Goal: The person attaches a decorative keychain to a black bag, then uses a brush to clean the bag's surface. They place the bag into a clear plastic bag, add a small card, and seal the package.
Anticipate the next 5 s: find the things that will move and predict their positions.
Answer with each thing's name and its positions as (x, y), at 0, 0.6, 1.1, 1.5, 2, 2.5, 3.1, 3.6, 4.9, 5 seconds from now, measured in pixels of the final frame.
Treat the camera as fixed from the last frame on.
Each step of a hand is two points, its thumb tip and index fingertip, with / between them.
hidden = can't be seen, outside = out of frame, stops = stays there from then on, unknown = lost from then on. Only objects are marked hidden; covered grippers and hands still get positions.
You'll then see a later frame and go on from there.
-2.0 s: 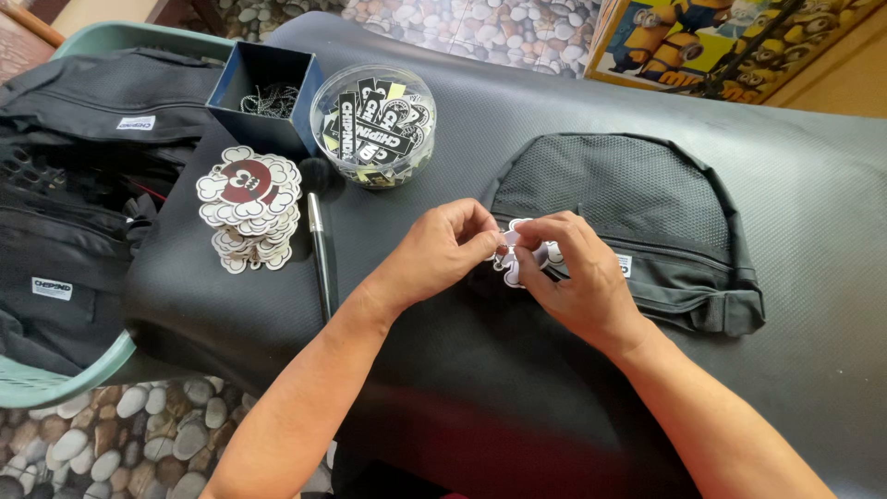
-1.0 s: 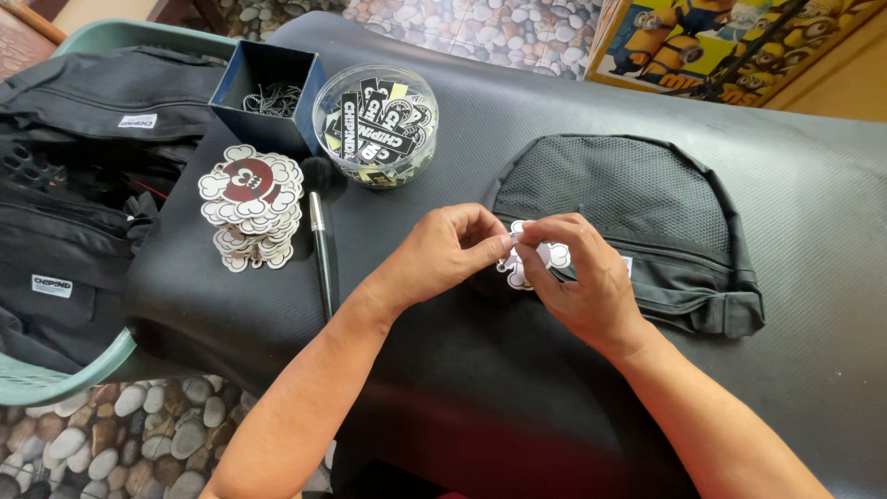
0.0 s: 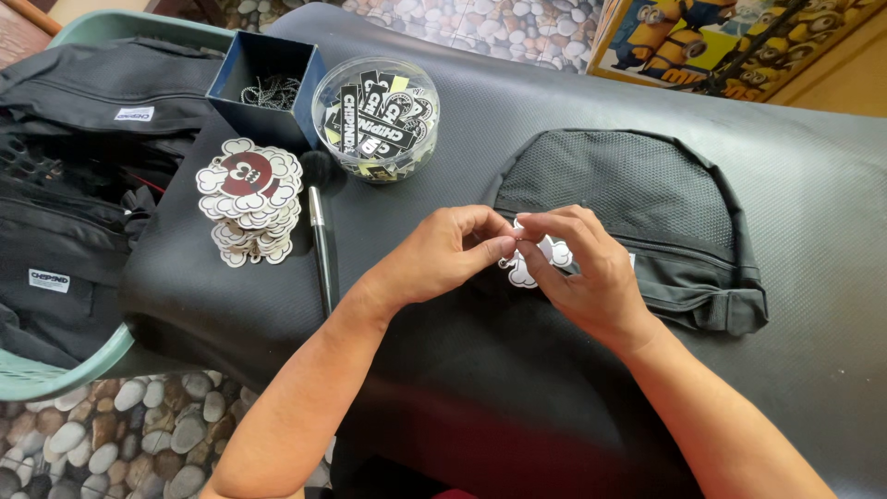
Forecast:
left hand: (516, 244)/(518, 245) (517, 243)/(516, 244) (509, 234)/(511, 239) (504, 234)/(500, 242) (501, 232)/(497, 244) (504, 235)/(500, 242) (500, 235)/(500, 242) (502, 237)/(499, 244) (512, 239)/(506, 237) (512, 238)/(506, 237)

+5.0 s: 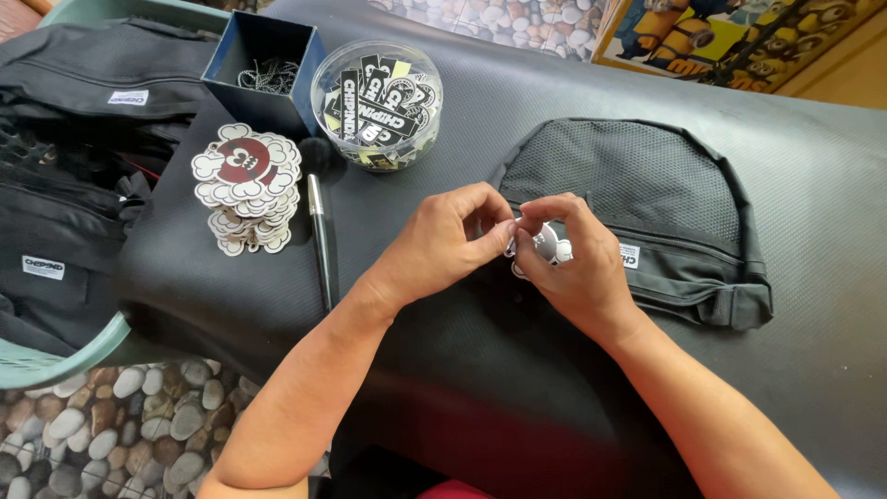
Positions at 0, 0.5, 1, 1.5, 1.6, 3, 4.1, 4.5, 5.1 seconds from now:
skull-and-crossbones keychain tag: (539, 243) (541, 242) (537, 242) (527, 249) (528, 249) (531, 252) stops
left hand: (516, 229)/(510, 228) (514, 233)/(519, 220) (511, 230)/(509, 220) (516, 217)/(505, 228) (519, 220)/(506, 228) (533, 229)/(511, 236) (529, 236)/(535, 234) stops
right hand: (524, 230)/(527, 212) (528, 230)/(535, 209) (524, 229)/(534, 212) (525, 231)/(538, 206) (527, 231)/(539, 203) (519, 237)/(521, 222) (532, 237)/(533, 239) stops

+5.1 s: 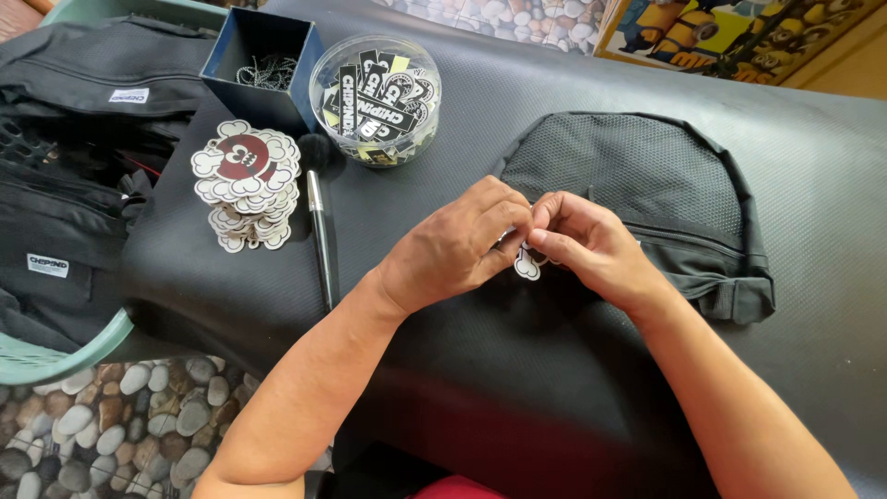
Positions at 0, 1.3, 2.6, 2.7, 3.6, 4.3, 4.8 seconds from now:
left hand: (528, 234)/(530, 231) (528, 227)/(529, 226) (523, 230)/(517, 226) (520, 228)/(514, 224) stops
right hand: (528, 237)/(531, 236) (538, 229)/(538, 224) (540, 227)/(543, 226) (540, 227)/(544, 225) (542, 229)/(548, 224) (541, 228)/(542, 220) (509, 239)/(527, 239)

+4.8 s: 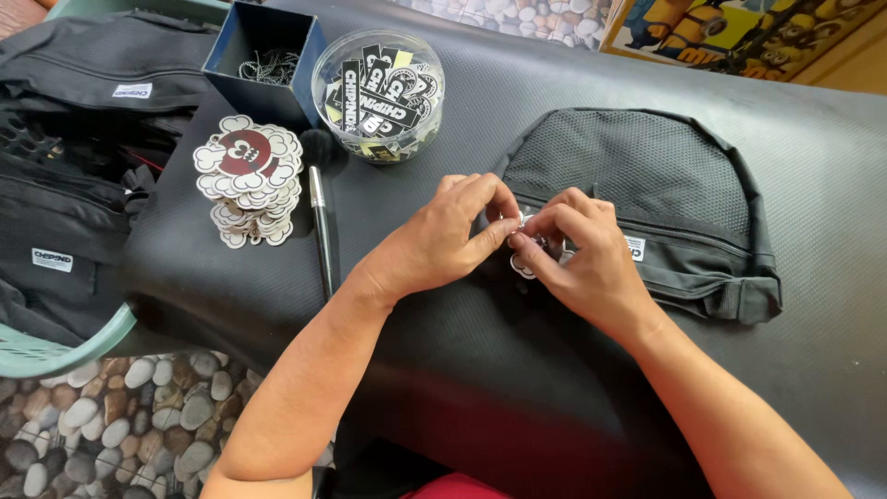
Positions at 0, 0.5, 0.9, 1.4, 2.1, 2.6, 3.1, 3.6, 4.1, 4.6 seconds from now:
skull-and-crossbones keychain tag: (538, 243) (536, 242) (537, 241) (539, 241) (542, 242) (543, 242) (539, 239) (539, 246) (560, 216) (547, 205)
left hand: (515, 229)/(512, 218) (510, 239)/(524, 209) (507, 246)/(518, 211) (505, 246)/(514, 221) (509, 226)/(515, 206) (513, 231)/(515, 218) (507, 215)/(510, 208) (505, 235)/(505, 220) (508, 213)/(505, 216) (512, 202)/(502, 212)
right hand: (511, 237)/(529, 237) (521, 234)/(532, 233) (522, 234)/(531, 233) (523, 236)/(532, 239) (521, 239)/(529, 229) (537, 223)/(539, 221) (576, 200)/(579, 194) (538, 262)/(568, 219) (573, 198)/(571, 168) (573, 186)/(574, 147)

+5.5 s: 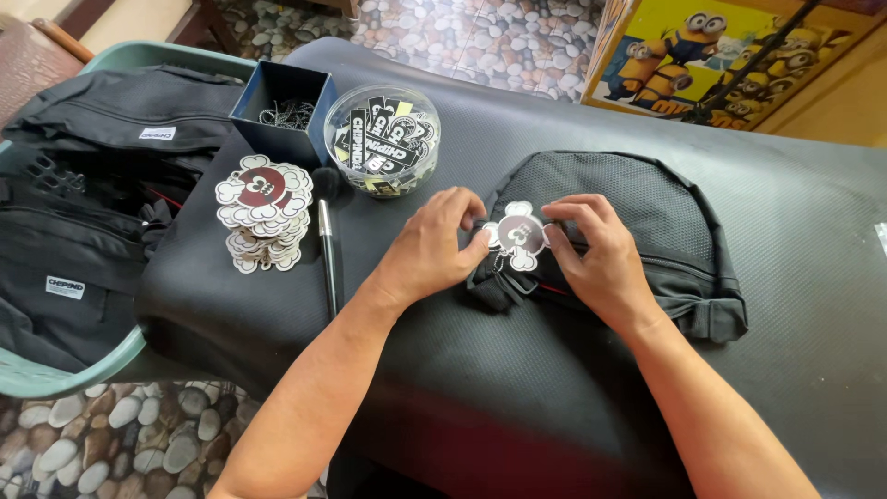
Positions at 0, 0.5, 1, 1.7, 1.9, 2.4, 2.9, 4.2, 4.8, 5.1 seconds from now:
left hand: (490, 234)/(479, 222) (502, 260)/(497, 250) (506, 256)/(495, 252) (503, 258)/(497, 252) (503, 262)/(496, 255) (507, 260)/(491, 254) (503, 262)/(495, 255) (506, 258)/(494, 257) (508, 257)/(497, 261) (510, 258)/(501, 260)
right hand: (548, 227)/(546, 207) (512, 259)/(519, 251) (508, 261)/(516, 252) (510, 258)/(515, 249) (509, 261)/(515, 250) (508, 263)/(510, 253) (509, 260)/(516, 250) (508, 263)/(517, 255) (513, 257)/(518, 256) (519, 259)/(521, 260)

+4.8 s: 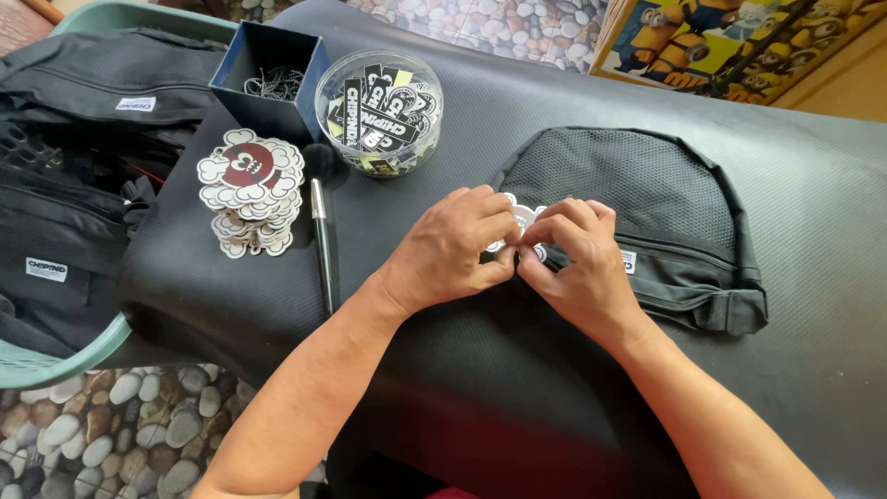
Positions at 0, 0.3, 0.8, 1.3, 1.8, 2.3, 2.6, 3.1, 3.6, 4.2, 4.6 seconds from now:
left hand: (515, 244)/(503, 248) (518, 245)/(508, 247) (514, 244)/(504, 246) (520, 252)/(510, 249) (520, 250)/(513, 251) (519, 242)/(505, 242) (516, 239)/(501, 236) (511, 232)/(500, 232) (514, 251)/(509, 228) stops

